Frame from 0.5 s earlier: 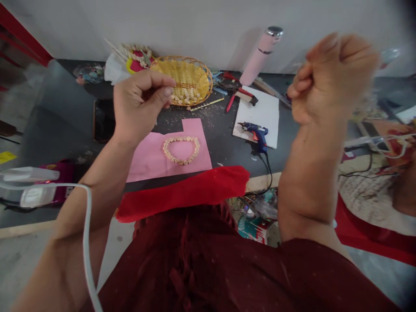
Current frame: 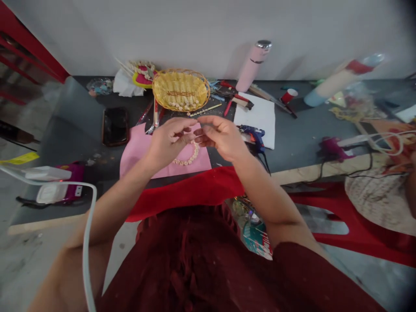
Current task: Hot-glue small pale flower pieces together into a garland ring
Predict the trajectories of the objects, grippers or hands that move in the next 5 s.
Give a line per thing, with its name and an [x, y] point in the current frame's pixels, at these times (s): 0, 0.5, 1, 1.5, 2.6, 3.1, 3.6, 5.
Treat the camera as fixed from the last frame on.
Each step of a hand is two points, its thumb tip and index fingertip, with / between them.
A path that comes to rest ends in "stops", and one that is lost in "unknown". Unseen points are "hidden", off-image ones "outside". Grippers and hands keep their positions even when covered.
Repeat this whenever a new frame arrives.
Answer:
yellow oval wicker basket: [181, 91] [181, 91] [181, 91] [181, 91] [181, 91] [181, 91] [181, 90] [183, 78]
small red ribbon: [225, 85] [225, 85] [225, 85] [225, 85] [225, 85] hidden hidden [228, 60]
left hand: [194, 134]/[197, 125] [184, 135]/[186, 137] [185, 136]/[191, 126] [184, 139]/[186, 136] [132, 91]/[131, 96] [154, 89]/[148, 88] [156, 96]/[150, 85] [160, 88]/[156, 75]
right hand: [200, 125]/[198, 122] [185, 133]/[181, 132] [188, 123]/[190, 135] [185, 136]/[186, 142] [205, 94]/[208, 94] [216, 83]/[212, 82] [214, 82]/[211, 82] [231, 59]/[229, 57]

